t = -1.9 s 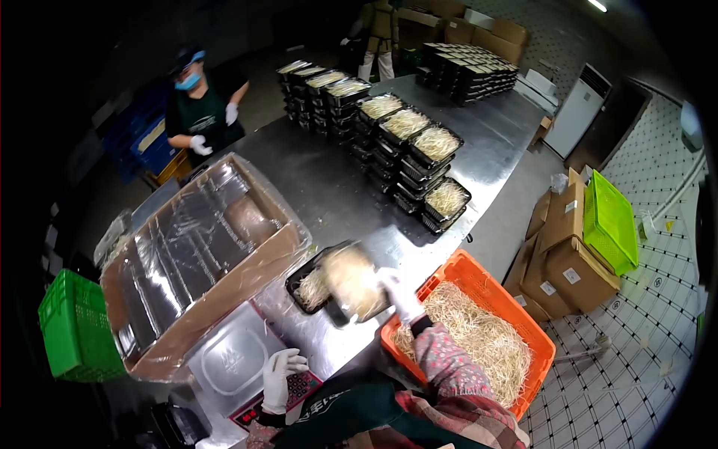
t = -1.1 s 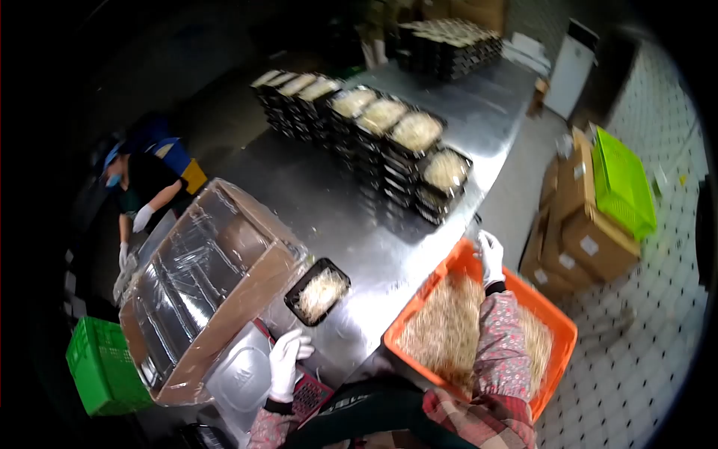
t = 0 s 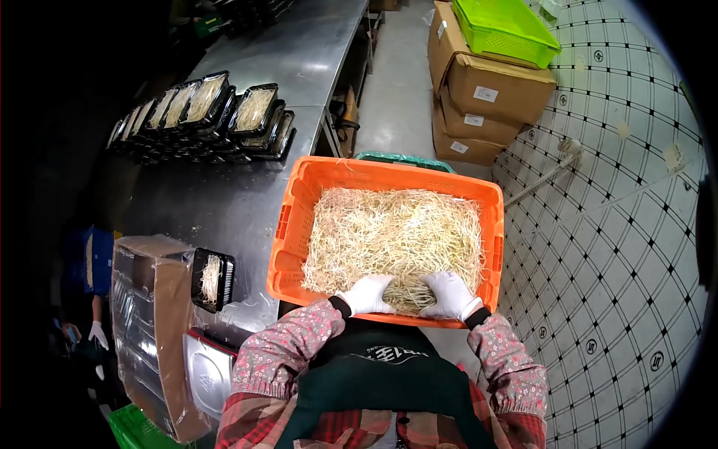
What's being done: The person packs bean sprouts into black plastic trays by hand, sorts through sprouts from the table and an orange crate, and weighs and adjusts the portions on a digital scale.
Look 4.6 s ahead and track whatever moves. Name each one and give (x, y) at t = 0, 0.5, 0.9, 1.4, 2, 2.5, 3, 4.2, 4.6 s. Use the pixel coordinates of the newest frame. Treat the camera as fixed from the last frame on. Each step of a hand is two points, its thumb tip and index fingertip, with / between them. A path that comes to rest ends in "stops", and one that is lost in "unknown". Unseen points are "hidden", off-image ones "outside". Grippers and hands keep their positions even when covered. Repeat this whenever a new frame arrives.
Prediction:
handful of bean sprouts: (408, 293) (412, 272) (354, 225) (354, 230) (354, 230) (354, 230) (354, 230) (360, 229) (351, 221)
left hand: (392, 312)/(396, 277) (396, 287)/(394, 268) (333, 242)/(341, 211) (346, 249)/(344, 225) (325, 230)/(324, 214) (315, 251)/(317, 237) (320, 269)/(317, 252) (331, 241)/(331, 219) (339, 260)/(350, 227)
right hand: (422, 314)/(424, 278) (426, 282)/(422, 254) (366, 232)/(357, 210) (359, 223)/(356, 203) (372, 213)/(373, 207) (351, 219)/(350, 214) (379, 146)/(378, 132) (384, 230)/(375, 212) (360, 215)/(354, 191)

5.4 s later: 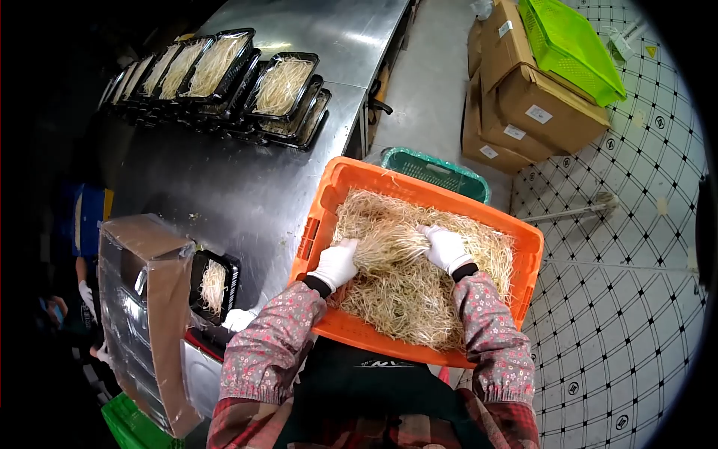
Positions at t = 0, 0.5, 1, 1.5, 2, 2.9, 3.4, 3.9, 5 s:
black plastic tray of bean sprouts: (212, 286) (212, 286) (212, 286) (212, 286) (212, 286) (212, 286) (208, 293) (198, 387) (197, 403)
handful of bean sprouts: (389, 247) (391, 230) (388, 243) (392, 243) (388, 231) (371, 253) (371, 255) (337, 269) (195, 402)
left hand: (352, 267)/(357, 240) (364, 277)/(386, 253) (366, 270)/(391, 227) (362, 261)/(359, 244) (353, 282)/(367, 249) (208, 317)/(203, 316) (204, 318)/(194, 313) (205, 409)/(198, 404) (198, 406)/(185, 402)
right hand: (424, 253)/(418, 227) (407, 227)/(410, 200) (395, 288)/(398, 231) (430, 241)/(425, 220) (416, 244)/(414, 210) (380, 284)/(383, 234) (377, 275)/(379, 239) (342, 286)/(329, 259) (205, 405)/(178, 394)

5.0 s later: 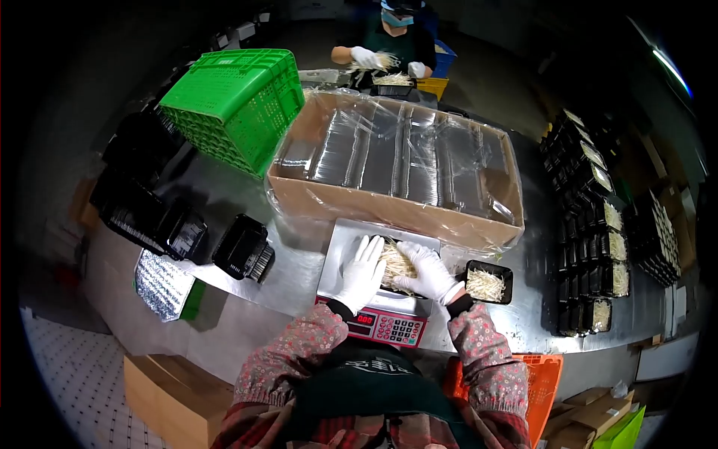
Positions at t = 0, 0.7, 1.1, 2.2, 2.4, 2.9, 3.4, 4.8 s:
black plastic tray of bean sprouts: (393, 267) (401, 267) (403, 268) (361, 274) (357, 274) (361, 275) (385, 271) (417, 270)
handful of bean sprouts: (394, 264) (401, 265) (408, 269) (369, 275) (366, 275) (370, 277) (394, 271) (420, 270)
left hand: (383, 264)/(380, 241) (350, 236)/(347, 215) (410, 275)/(406, 256) (371, 291)/(365, 257) (369, 293)/(362, 258) (371, 298)/(366, 259) (398, 293)/(391, 253) (408, 290)/(418, 253)
right hand: (397, 281)/(402, 241) (472, 260)/(478, 230) (416, 292)/(419, 251) (387, 249)/(390, 227) (420, 258)/(424, 237) (379, 237)/(378, 219) (449, 253)/(452, 238) (484, 400)/(490, 402)

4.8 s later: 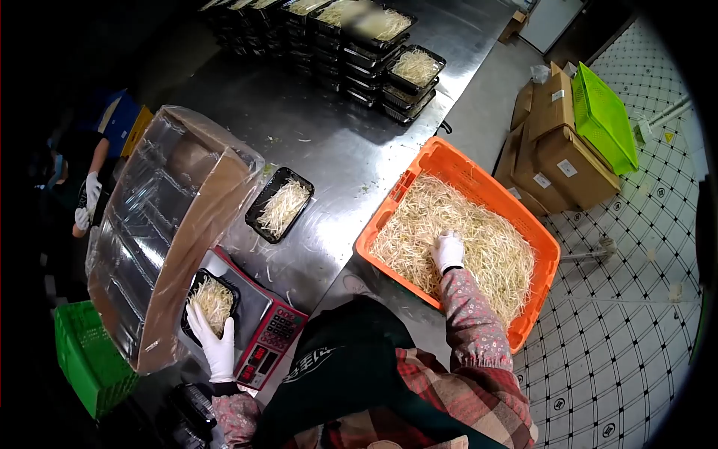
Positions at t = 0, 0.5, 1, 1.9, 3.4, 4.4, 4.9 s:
black plastic tray of bean sprouts: (211, 305) (204, 310) (200, 322) (199, 321) (200, 316) (196, 324) (189, 340)
clear plastic lid: hidden hidden hidden hidden hidden (183, 166) (150, 354)
handful of bean sprouts: (212, 302) (204, 307) (201, 326) hidden hidden (198, 316) (190, 341)
left hand: (227, 322)/(193, 302) (205, 327)/(185, 313) (180, 346)/(177, 328) (207, 318)/(191, 305) (206, 308)/(196, 304) (207, 319)/(185, 307) (146, 376)/(140, 352)
right hand: (429, 249)/(436, 242) (424, 221)/(427, 220) (190, 312)/(179, 308) (219, 326)/(190, 304) (194, 314)/(189, 291) (175, 144)/(181, 139) (171, 343)/(155, 345)

